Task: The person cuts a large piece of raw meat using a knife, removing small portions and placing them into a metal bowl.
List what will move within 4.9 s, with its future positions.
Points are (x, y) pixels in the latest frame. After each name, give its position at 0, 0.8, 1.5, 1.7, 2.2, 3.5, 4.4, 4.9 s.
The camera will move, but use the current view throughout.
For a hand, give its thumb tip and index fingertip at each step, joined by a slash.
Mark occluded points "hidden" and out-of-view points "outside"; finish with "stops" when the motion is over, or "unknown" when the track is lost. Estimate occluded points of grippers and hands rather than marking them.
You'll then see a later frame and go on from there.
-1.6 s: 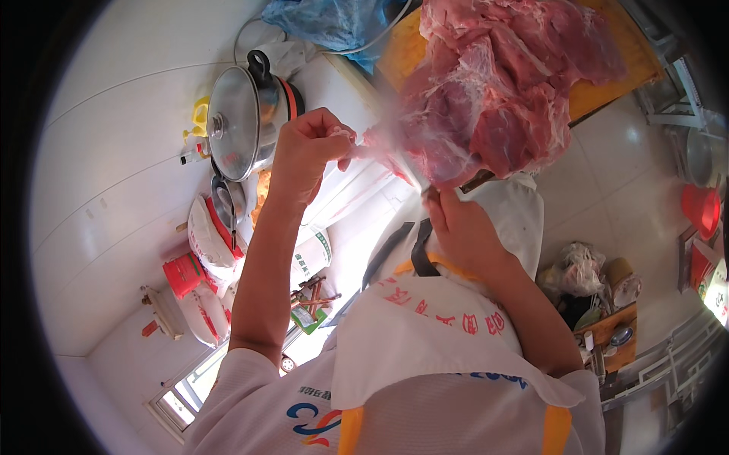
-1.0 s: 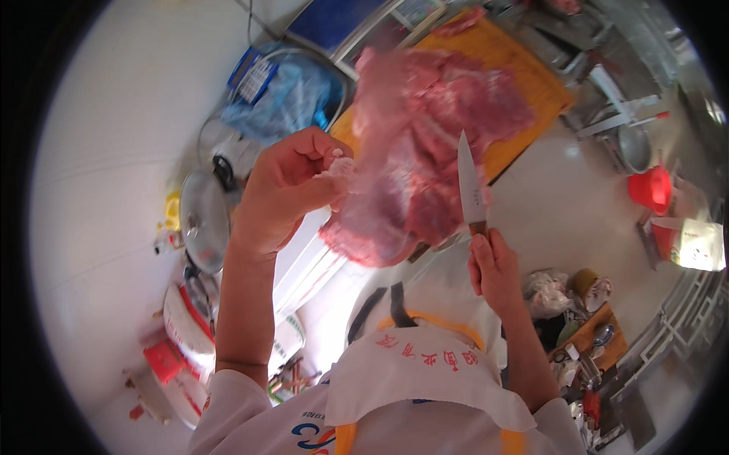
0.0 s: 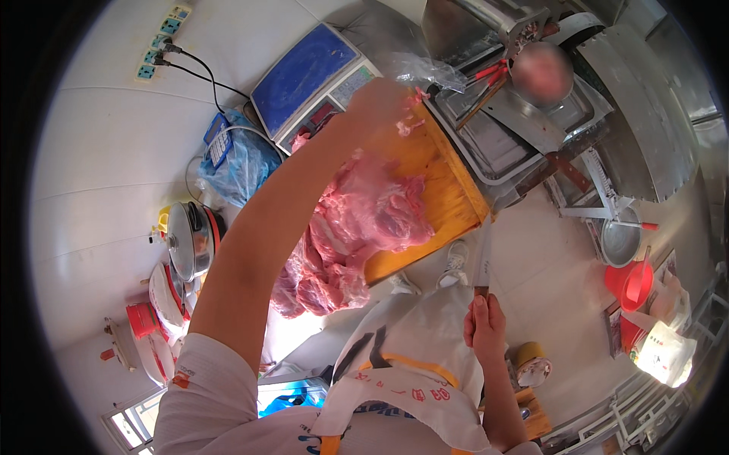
knife with wooden handle: (483, 262) (493, 252) (494, 255) (459, 251) (364, 266) (329, 266) (314, 270) (323, 281)
large piece of raw meat: (347, 227) (347, 227) (347, 227) (341, 229) (349, 228) (342, 224) (355, 216) (365, 218)
small fatty meat scrap: (408, 121) (411, 104) hidden hidden hidden hidden hidden hidden
left hand: (410, 112)/(402, 103) (401, 84)/(398, 80) (260, 226)/(258, 222) (295, 281)/(293, 273) (328, 313)/(322, 296) (288, 261)/(280, 238) (299, 260)/(292, 243) (308, 262)/(305, 246)
right hand: (481, 297)/(474, 311) (492, 287)/(485, 302) (494, 284)/(486, 299) (464, 285)/(461, 299) (372, 301)/(379, 313) (342, 293)/(355, 293) (325, 303)/(334, 291) (332, 313)/(341, 306)

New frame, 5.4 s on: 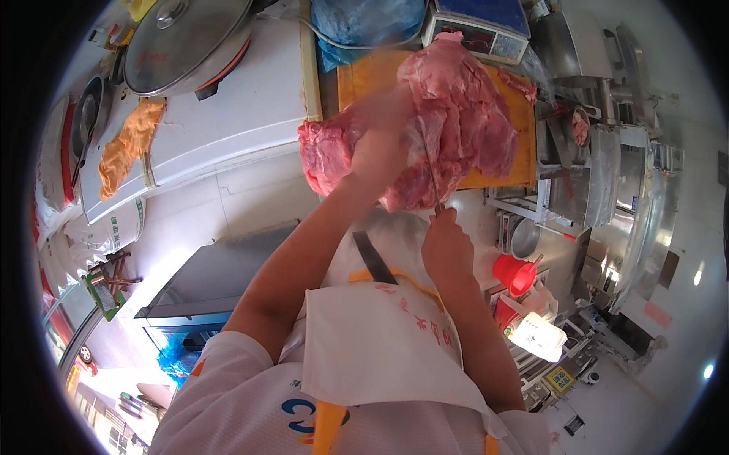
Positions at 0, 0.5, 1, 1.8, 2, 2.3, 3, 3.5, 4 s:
knife with wooden handle: (432, 176) hidden hidden (436, 201) (436, 188) (438, 205) (444, 212) (463, 221) (466, 211)
left hand: (403, 144)/(402, 123) (382, 140)/(382, 113) (385, 141)/(388, 117) (401, 146)/(410, 120) (403, 149)/(411, 124) (396, 146)/(406, 124) (395, 148)/(410, 123) (411, 188)/(415, 178) (416, 185)/(420, 168)
right hand: (431, 221)/(445, 223) (426, 235)/(430, 225) (423, 237)/(426, 229) (436, 234)/(446, 236) (432, 213)/(443, 215) (440, 242)/(448, 242) (441, 227)/(450, 230) (457, 252)/(460, 263) (462, 245)/(464, 257)

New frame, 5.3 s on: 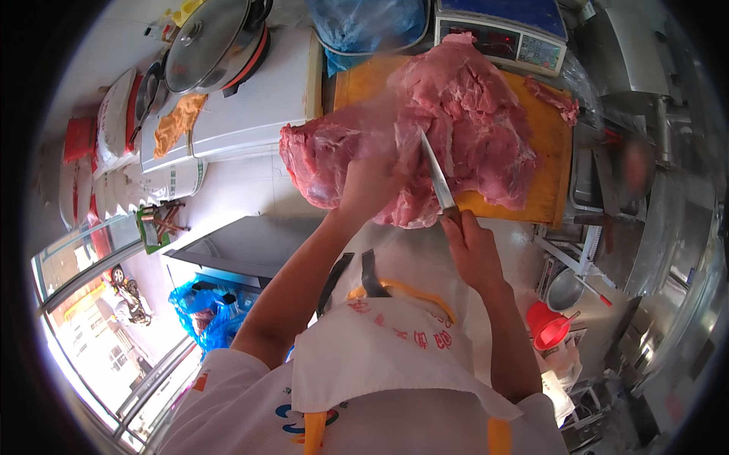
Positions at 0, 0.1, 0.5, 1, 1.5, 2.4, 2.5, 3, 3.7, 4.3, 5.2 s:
knife with wooden handle: (439, 180) (431, 175) (421, 173) (428, 190) (432, 185) (451, 214) (447, 205) (430, 183) (454, 178) (421, 181) (433, 179)
large piece of raw meat: (421, 134) (422, 133) (417, 138) (410, 141) (415, 141) (410, 143) (408, 144) (415, 141) (407, 143) (411, 141) (412, 149)
left hand: (402, 170)/(394, 168) (401, 168)/(395, 165) (408, 170)/(402, 173) (404, 185)/(399, 186) (403, 192)/(398, 194) (404, 204)/(403, 203) (402, 203)/(399, 204) (398, 205)/(392, 207) (399, 209)/(390, 212) (389, 195)/(382, 193) (384, 205)/(382, 210)
right hand: (448, 222)/(454, 226) (444, 213)/(450, 217) (440, 207)/(449, 202) (452, 222)/(460, 220) (460, 217)/(472, 218) (477, 235)/(491, 233) (475, 228)/(487, 225) (470, 209)/(477, 205) (489, 199)/(503, 199) (460, 194)/(475, 192) (459, 184)/(474, 177)

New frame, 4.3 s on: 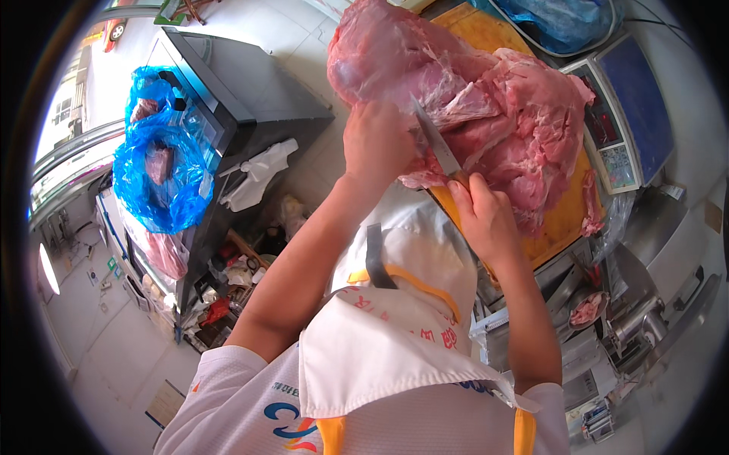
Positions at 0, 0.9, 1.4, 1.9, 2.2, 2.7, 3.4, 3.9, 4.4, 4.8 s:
knife with wooden handle: (440, 146) (451, 154) (447, 167) (458, 182) (439, 165) (454, 184) (454, 147) (402, 120) (408, 124) (450, 106)
large piece of raw meat: (465, 108) (462, 114) (453, 112) (447, 110) (446, 111) (442, 109) (440, 104) (429, 108) (420, 111) (412, 109)
left hand: (401, 130)/(396, 123) (388, 134)/(383, 136) (382, 136)/(380, 138) (375, 140)/(373, 141) (372, 146)/(369, 146) (372, 153)/(371, 152) (372, 135)/(345, 133) (374, 136)/(370, 131) (380, 148)/(374, 150) (377, 159)/(374, 136)
right hand: (461, 189)/(472, 199) (469, 181)/(484, 189) (468, 191)/(486, 195) (482, 206)/(497, 205) (471, 193)/(488, 195) (478, 211)/(494, 213) (479, 191)/(496, 198) (438, 142)/(457, 136) (450, 136)/(464, 127) (495, 139)/(511, 134)

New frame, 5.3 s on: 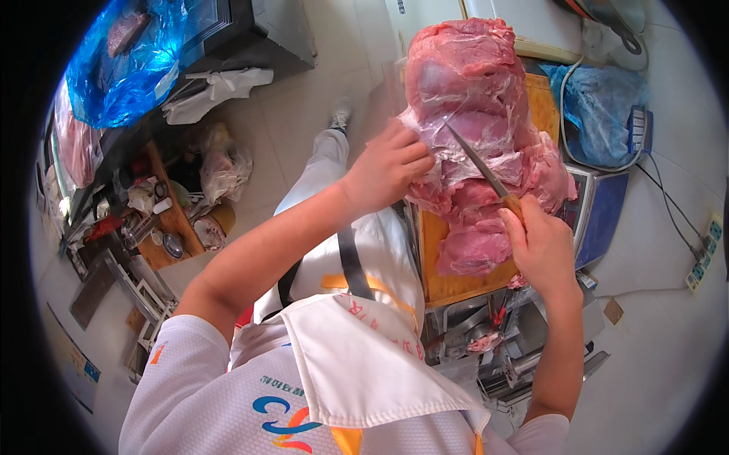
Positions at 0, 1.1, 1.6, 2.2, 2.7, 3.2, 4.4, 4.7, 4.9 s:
knife with wooden handle: (486, 172) (459, 180) (480, 180) (462, 176) (481, 186) (486, 190) (493, 202) (488, 181) (521, 215)
large piece of raw meat: (478, 142) (480, 150) (476, 142) (470, 145) (469, 144) (472, 145) (470, 156) (473, 156) (478, 154)
left hand: (415, 175)/(428, 167) (408, 175)/(405, 177) (407, 139)/(396, 113) (404, 148)/(396, 148) (393, 129)/(386, 129) (384, 126)/(385, 119) (409, 191)/(422, 182) (407, 189)/(418, 183) (389, 186)/(420, 179)
right hand: (508, 214)/(521, 214) (481, 228)/(496, 228) (493, 233)/(505, 240) (486, 218)/(501, 217) (502, 226)/(518, 225) (510, 233)/(524, 229) (517, 241)/(526, 234) (530, 225)/(529, 219) (539, 252)/(548, 250)

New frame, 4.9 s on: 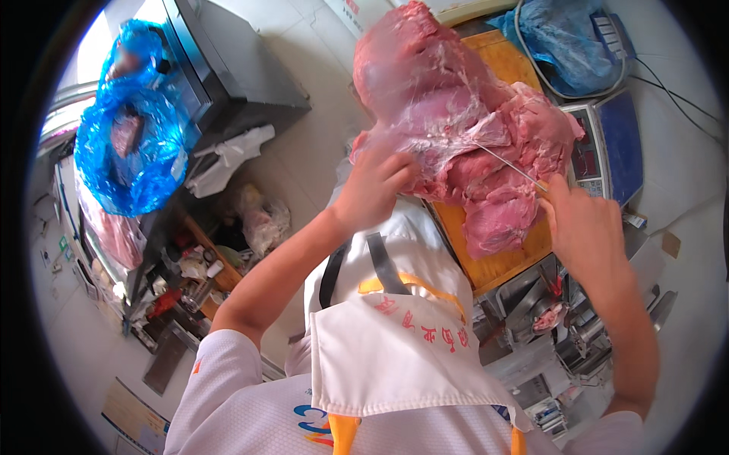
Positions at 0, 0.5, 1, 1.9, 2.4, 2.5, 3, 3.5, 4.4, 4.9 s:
knife with wooden handle: (516, 168) (487, 148) (451, 106) (433, 90) (421, 90) (428, 93) (437, 88) (455, 92) (425, 89) (342, 108)
large piece of raw meat: (458, 127) (482, 131) (483, 125) (479, 120) (479, 115) (481, 120) (479, 124) (488, 121) (484, 114) (469, 129)
left hand: (390, 187)/(413, 171) (447, 84)/(472, 54) (460, 74)/(463, 58) (454, 65)/(464, 58) (461, 58)/(469, 59) (464, 60)/(471, 61) (462, 59)/(469, 62) (464, 67)/(472, 61) (460, 54)/(467, 53) (436, 64)/(465, 58)
right hand: (549, 199)/(558, 194) (485, 190)/(463, 194) (405, 124)/(405, 132) (378, 96)/(393, 110) (363, 93)/(369, 109) (374, 96)/(379, 110) (390, 84)/(396, 99) (408, 90)/(418, 105) (364, 86)/(372, 102) (300, 109)/(307, 124)

